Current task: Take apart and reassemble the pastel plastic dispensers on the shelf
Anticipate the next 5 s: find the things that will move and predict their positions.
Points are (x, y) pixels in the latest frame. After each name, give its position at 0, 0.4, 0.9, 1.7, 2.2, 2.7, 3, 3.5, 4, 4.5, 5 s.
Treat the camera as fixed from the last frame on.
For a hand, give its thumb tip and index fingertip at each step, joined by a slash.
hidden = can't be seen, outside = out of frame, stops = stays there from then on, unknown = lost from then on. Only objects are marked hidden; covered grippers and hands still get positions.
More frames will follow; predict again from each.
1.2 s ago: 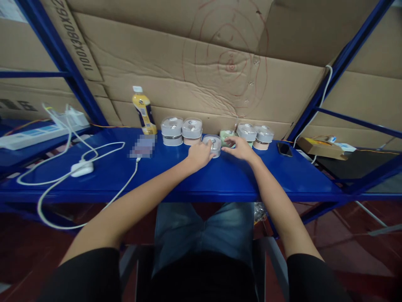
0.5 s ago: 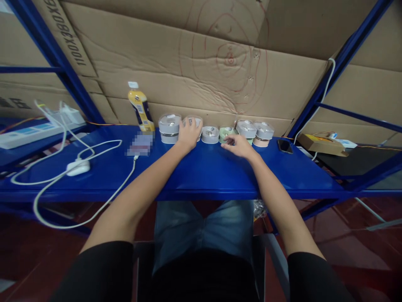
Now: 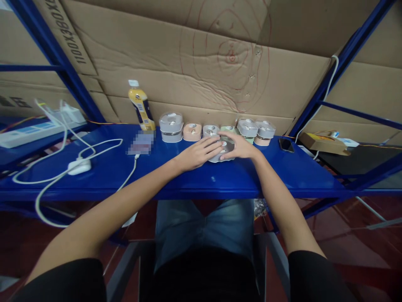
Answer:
gray dispenser with clear lid: (218, 149) (213, 155) (215, 155) (213, 152) (214, 155) (214, 157) (214, 157) (214, 135) (231, 126) stops
left hand: (207, 155)/(223, 149) (212, 170)/(213, 141) (211, 163)/(213, 156) (212, 163)/(208, 139) (215, 170)/(212, 137) (211, 171)/(214, 143) (211, 170)/(214, 143) (214, 146)/(207, 127) (237, 132)/(225, 120) (196, 122)/(181, 111) (184, 125)/(169, 116)
right hand: (219, 160)/(215, 135) (210, 168)/(206, 145) (224, 136)/(227, 129) (216, 155)/(215, 137) (211, 164)/(205, 146) (214, 169)/(206, 148) (215, 170)/(206, 147) (237, 127)/(235, 123) (251, 116)/(245, 125) (248, 118)/(242, 126) (244, 122)/(241, 129)

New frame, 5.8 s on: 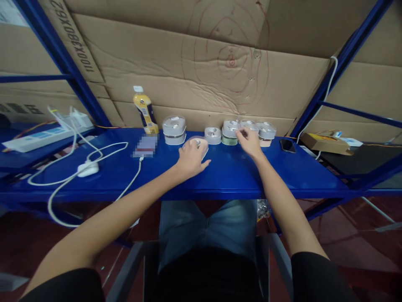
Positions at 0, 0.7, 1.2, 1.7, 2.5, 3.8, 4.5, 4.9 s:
pink dispenser with clear lid: (197, 148) (217, 157) (207, 146) (210, 148) (217, 156) (194, 135) stops
gray dispenser with clear lid: (174, 127) (174, 127) (174, 127) (174, 127) (174, 127) (173, 127) (210, 135) (218, 156)
left hand: (208, 160)/(205, 148) (215, 168)/(218, 145) (206, 152)/(202, 152) (211, 156)/(207, 143) (222, 168)/(217, 139) (193, 133)/(190, 126) (208, 147)/(205, 124) (216, 170)/(218, 141)
right hand: (233, 130)/(234, 135) (220, 152)/(221, 141) (234, 153)/(238, 144) (233, 150)/(236, 137) (216, 166)/(209, 146) (214, 154)/(215, 150) (216, 149)/(220, 128) (215, 165)/(212, 141)

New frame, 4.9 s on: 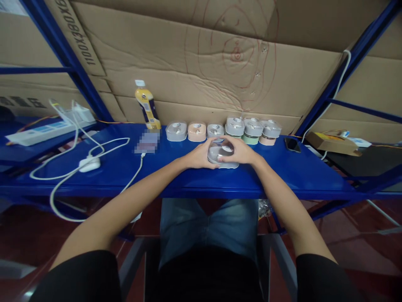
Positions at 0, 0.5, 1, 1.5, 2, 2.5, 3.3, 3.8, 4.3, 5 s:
gray dispenser with clear lid: (222, 154) (223, 152) (207, 143) (223, 153) (222, 153) (212, 119) (216, 123) stops
gray dispenser with clear lid: (177, 132) (177, 132) (177, 132) (177, 132) (177, 132) (177, 132) (180, 130) (195, 117) (219, 156) (212, 143)
left hand: (219, 169)/(221, 138) (218, 159)/(221, 154) (206, 148)/(204, 144) (226, 168)/(222, 137) (223, 167)/(222, 141) (219, 123)/(205, 113) (187, 131)/(175, 124) (197, 131)/(191, 112) (217, 170)/(221, 140) (210, 148)/(210, 148)
right hand: (218, 163)/(215, 138) (239, 139)/(242, 138) (240, 150)/(244, 137) (220, 162)/(214, 143) (219, 160)/(215, 144) (247, 119)/(238, 127) (244, 122)/(236, 131) (234, 130)/(234, 127) (218, 166)/(214, 143) (237, 145)/(242, 140)

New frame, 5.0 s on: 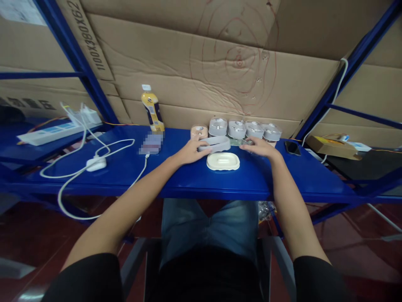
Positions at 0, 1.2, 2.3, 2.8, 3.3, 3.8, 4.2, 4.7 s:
gray dispenser with clear lid: (237, 129) (237, 129) (237, 129) (237, 129) (237, 129) (237, 129) (231, 129) (215, 127)
pink dispenser with clear lid: (199, 133) (199, 133) (199, 133) (199, 133) (199, 133) (199, 133) (199, 138) (180, 137)
gray dispenser with clear lid: (218, 127) (218, 127) (218, 127) (218, 127) (218, 127) (218, 127) (214, 126) (197, 125)
gray dispenser with clear lid: (215, 144) (223, 154) (231, 130) (230, 135) (200, 111) (202, 125) (197, 125) (179, 124)
gray dispenser with clear lid: (218, 138) (218, 138) (218, 138) (218, 138) (218, 138) (218, 138) (214, 138) (197, 138)
green dispenser with clear lid: (236, 142) (236, 142) (236, 142) (236, 142) (236, 142) (236, 142) (230, 141) (215, 139)
gray dispenser with clear lid: (254, 130) (254, 130) (254, 130) (254, 130) (254, 130) (254, 130) (249, 130) (233, 129)
green dispenser with clear lid: (252, 142) (252, 142) (252, 142) (252, 142) (252, 142) (252, 142) (248, 142) (232, 141)
gray dispenser with clear lid: (272, 133) (272, 133) (272, 133) (272, 133) (272, 133) (271, 132) (266, 132) (251, 130)
pink dispenser with clear lid: (271, 143) (271, 143) (271, 143) (271, 143) (271, 143) (268, 143) (264, 143) (249, 142)
left hand: (211, 150)/(211, 150) (222, 168)/(222, 143) (229, 142)/(222, 121) (228, 146)/(226, 125) (210, 121)/(190, 105) (209, 127)/(192, 118) (193, 119)/(186, 121) (177, 119)/(169, 119)
right hand: (238, 147)/(242, 142) (224, 164)/(219, 144) (228, 136)/(220, 127) (230, 141)/(226, 128) (271, 120)/(271, 122) (278, 127)/(275, 128) (269, 128)/(269, 128) unknown

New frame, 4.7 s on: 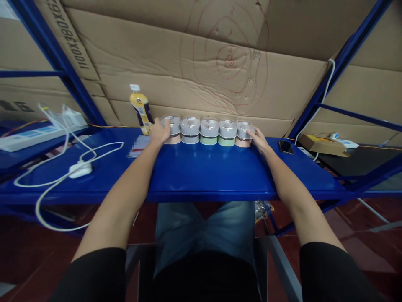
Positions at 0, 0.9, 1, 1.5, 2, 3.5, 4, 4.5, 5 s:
gray dispenser with clear lid: (245, 130) (249, 124) (256, 117) (215, 148) (215, 156) (195, 144) (219, 153) (219, 158) (218, 159)
left hand: (169, 120)/(161, 120) (172, 115)/(160, 107) (178, 115)/(167, 104) (210, 157)/(211, 137) (216, 169)/(216, 144) (194, 152)/(189, 147) (220, 167)/(218, 141) (220, 173)/(217, 141) (219, 174)/(219, 143)

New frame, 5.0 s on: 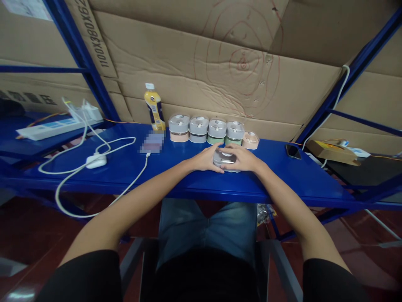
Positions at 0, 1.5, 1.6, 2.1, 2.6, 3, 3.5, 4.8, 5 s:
gray dispenser with clear lid: (226, 159) (268, 142) stops
pink dispenser with clear lid: (250, 140) (249, 140) (249, 141) (251, 155) (223, 159) (224, 156) (208, 148) (226, 159) (242, 159)
left hand: (225, 174)/(225, 144) (220, 163)/(221, 151) (220, 163)/(221, 152) (223, 165)/(222, 150) (221, 172)/(224, 145) (222, 163)/(225, 159) (208, 153)/(202, 152) (223, 170)/(223, 145) (220, 161)/(220, 145)
right hand: (221, 167)/(216, 151) (256, 150)/(253, 135) (252, 151)/(248, 137) (245, 155)/(252, 149) (219, 167)/(220, 149) (244, 146)/(247, 141) (241, 160)/(243, 148) (226, 173)/(222, 149) (241, 171)/(244, 151)

